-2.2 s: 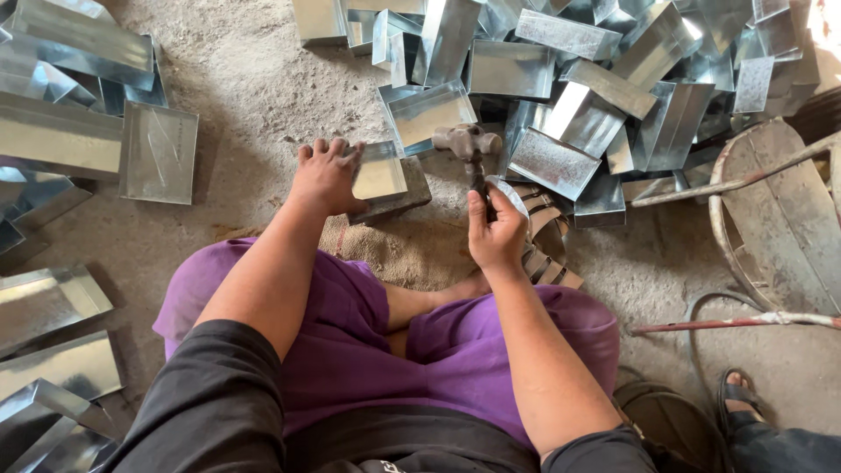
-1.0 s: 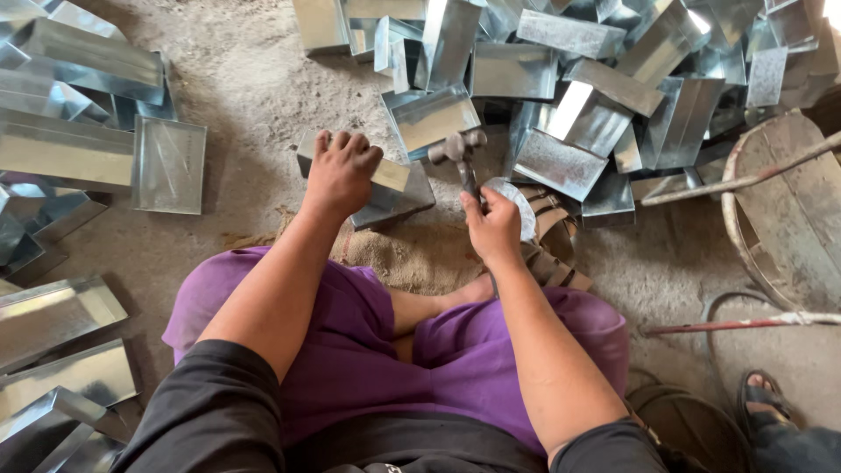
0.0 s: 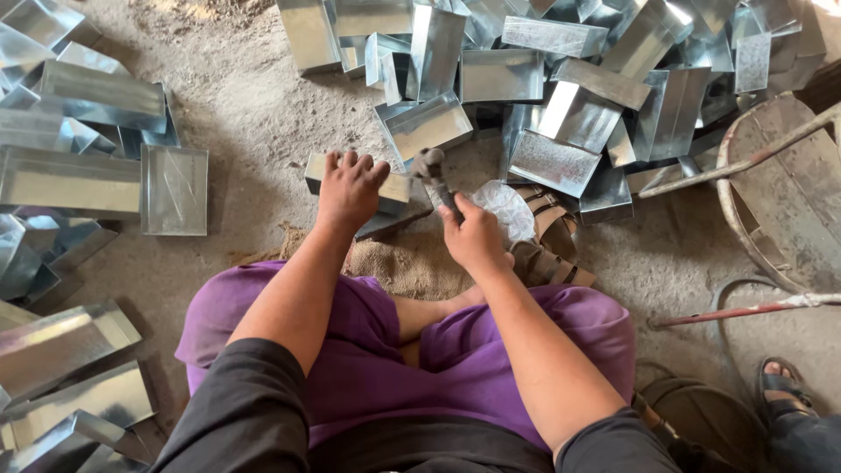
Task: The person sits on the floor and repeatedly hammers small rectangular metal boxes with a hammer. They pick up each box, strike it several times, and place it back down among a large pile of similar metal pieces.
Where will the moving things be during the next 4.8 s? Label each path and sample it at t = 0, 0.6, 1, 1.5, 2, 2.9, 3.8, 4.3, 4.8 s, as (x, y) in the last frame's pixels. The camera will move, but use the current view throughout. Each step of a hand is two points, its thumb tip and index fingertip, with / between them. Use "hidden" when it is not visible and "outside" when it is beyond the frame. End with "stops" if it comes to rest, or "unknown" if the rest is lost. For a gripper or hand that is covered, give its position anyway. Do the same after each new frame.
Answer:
ball-peen hammer: (438, 188) (467, 176) (443, 190) (467, 186) (505, 144) (463, 175) (437, 193) (456, 180) (451, 183)
rectangular sheet-metal box: (357, 183) (366, 190) (367, 192) (358, 210) (384, 159) (389, 156) (350, 212) (366, 199) (364, 208)
left hand: (375, 175)/(379, 171) (390, 226)/(362, 157) (374, 234)/(362, 159) (368, 199)/(332, 173) (401, 207)/(351, 136) (390, 204)/(358, 140) (360, 199)/(330, 183) (372, 234)/(366, 164) (364, 242)/(369, 171)
right hand: (441, 205)/(451, 196) (464, 202)/(471, 188) (447, 207)/(452, 199) (456, 202)/(455, 203) (502, 184)/(502, 175) (464, 199)/(467, 198) (438, 213)/(442, 210) (461, 208)/(467, 205) (456, 207)/(461, 205)

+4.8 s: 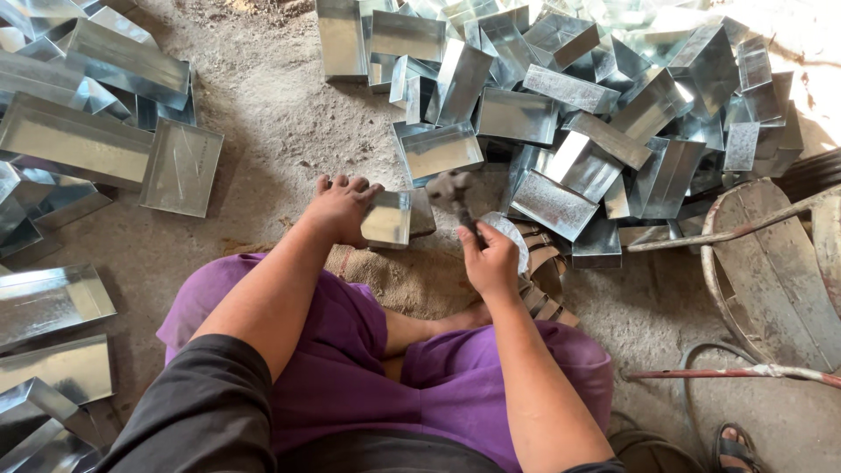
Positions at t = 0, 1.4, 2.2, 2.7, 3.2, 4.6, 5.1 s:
ball-peen hammer: (459, 206) (457, 205) (448, 198) (427, 221) (423, 224) (439, 227) (449, 201)
rectangular sheet-metal box: (47, 304) (47, 304) (47, 304) (47, 304) (47, 304) (33, 300) (377, 170)
right hand: (460, 230)/(465, 229) (455, 219)/(462, 229) (445, 219)/(449, 227) (420, 238)/(429, 242) (423, 249)/(433, 240) (433, 238)/(436, 240) (447, 224)/(454, 215)

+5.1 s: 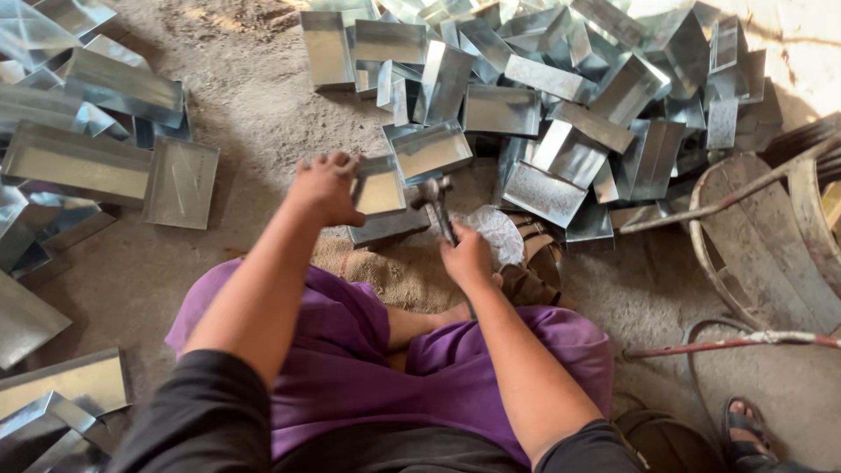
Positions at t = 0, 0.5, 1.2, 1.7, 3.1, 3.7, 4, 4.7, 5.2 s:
ball-peen hammer: (440, 212) (450, 210) (438, 213) (426, 219) (445, 209) (588, 239) (437, 195) (471, 204) (436, 227)
rectangular sheet-metal box: (361, 189) (377, 197) (380, 202) (366, 217) (401, 180) (348, 215) (347, 216) (398, 208) (391, 205)
left hand: (359, 227)/(353, 158) (367, 242)/(362, 173) (370, 238)/(356, 179) (361, 214)/(326, 188) (384, 231)/(348, 160) (341, 214)/(333, 209) (338, 215)/(326, 205) (369, 232)/(352, 164) (351, 190)/(350, 182)
right hand: (440, 235)/(447, 225) (452, 231)/(454, 221) (444, 236)/(451, 219) (433, 230)/(434, 224) (448, 230)/(452, 222) (514, 232)/(520, 215) (435, 220)/(439, 216) (461, 223)/(458, 233) (439, 246)/(444, 247)

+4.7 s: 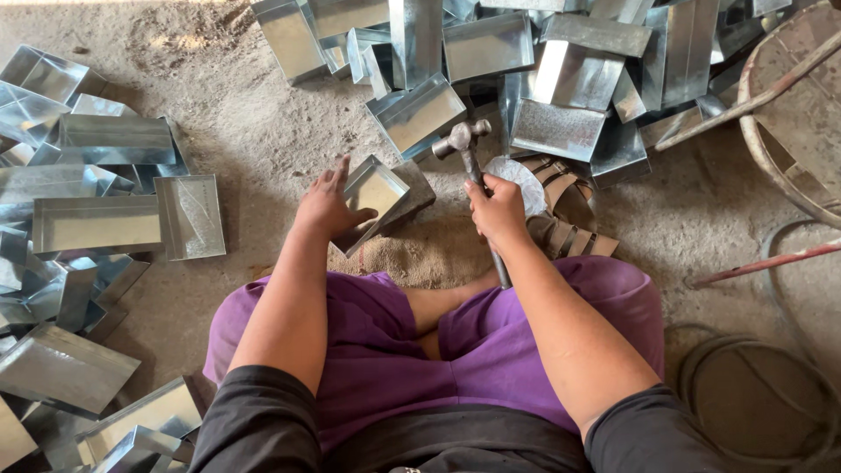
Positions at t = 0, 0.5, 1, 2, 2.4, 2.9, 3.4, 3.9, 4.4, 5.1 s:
ball-peen hammer: (470, 160) (442, 193) (654, 152) (463, 144) (441, 180) (444, 178) (444, 177) (444, 169) (442, 165) (452, 143)
rectangular sheet-metal box: (364, 202) (366, 199) (406, 181) (380, 184) (363, 193) (358, 190) (355, 195) (357, 192) (361, 203) (342, 197)
left hand: (377, 217)/(341, 151) (346, 179)/(344, 170) (380, 187)/(370, 161) (367, 179)/(372, 166) (371, 181)/(383, 175) (373, 179)/(380, 173) (367, 182)/(373, 177) (372, 196)/(352, 159) (353, 218)/(354, 163) (344, 190)/(356, 178)
right hand: (465, 184)/(465, 195) (450, 212)/(457, 212) (616, 168)/(595, 159) (458, 179)/(464, 174) (454, 195)/(461, 179) (452, 197)/(457, 184) (449, 201)/(455, 195) (447, 196)/(455, 194) (446, 195)/(452, 193) (453, 178)/(458, 181)

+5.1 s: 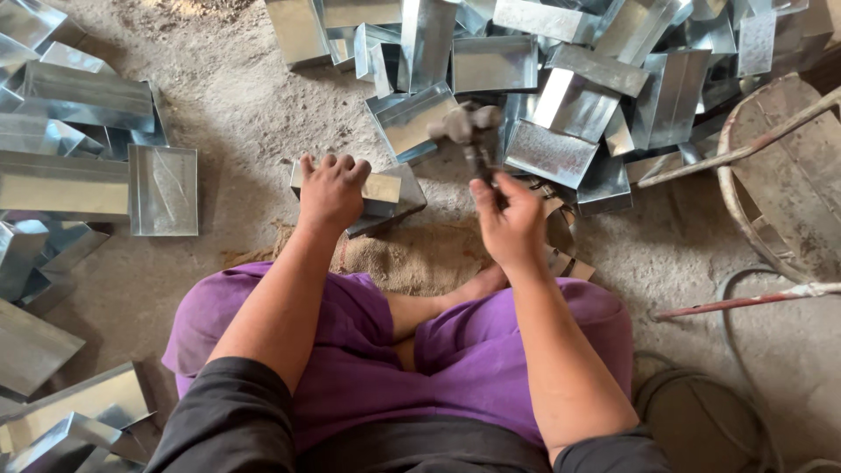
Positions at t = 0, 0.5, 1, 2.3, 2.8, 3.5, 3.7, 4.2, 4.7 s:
ball-peen hammer: (476, 148) (456, 167) (714, 219) (436, 171) (466, 167) (461, 168) (601, 157) (437, 180) (447, 172)
rectangular sheet-metal box: (347, 188) (353, 188) (412, 191) (350, 188) (358, 194) (356, 203) (347, 215) (341, 212) (350, 194)
left hand: (351, 181)/(363, 171) (358, 179)/(366, 173) (385, 190)/(377, 169) (358, 181)/(371, 170) (368, 186)/(357, 164) (370, 228)/(343, 157) (360, 199)/(322, 169) (352, 194)/(317, 175) (364, 233)/(350, 159)
right hand: (473, 183)/(475, 187) (459, 191)/(461, 198) (710, 216)/(707, 170) (440, 198)/(446, 198) (461, 197)/(469, 196) (462, 196)/(466, 190) (544, 199)/(545, 175) (442, 208)/(444, 199) (447, 198)/(455, 197)

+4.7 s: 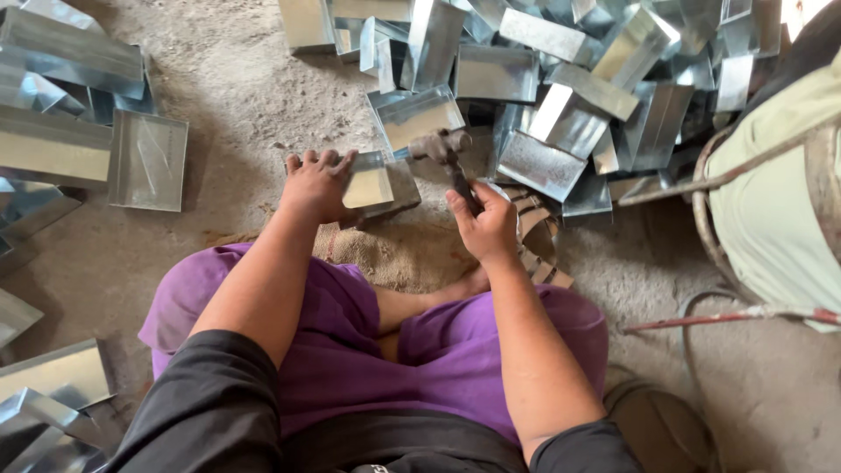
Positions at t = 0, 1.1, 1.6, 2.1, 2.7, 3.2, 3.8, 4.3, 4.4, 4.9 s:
ball-peen hammer: (452, 168) (453, 160) (445, 161) (448, 185) (404, 190) (407, 205) (439, 202) (444, 170) (447, 172) (434, 192)
rectangular sheet-metal box: (350, 183) (354, 194) (355, 192) (349, 191) (400, 173) (755, 20) hidden hidden hidden hidden
rectangular sheet-metal box: (24, 423) (24, 423) (24, 423) hidden hidden hidden hidden outside outside outside
left hand: (361, 223)/(352, 147) (360, 237)/(366, 158) (358, 235)/(364, 157) (358, 233)/(348, 153) (398, 228)/(409, 142) (569, 140)/(577, 77) (93, 293)/(55, 293) (99, 372)/(83, 351) (83, 378)/(89, 362) (29, 262)/(10, 231)
right hand: (450, 195)/(457, 194) (450, 188)/(453, 188) (442, 184)/(444, 195) (440, 196)/(439, 202) (397, 212)/(403, 211) (401, 217)/(410, 207) (423, 223)/(428, 207) (434, 197)/(438, 191) (436, 197)/(441, 193) (439, 211)/(450, 182)

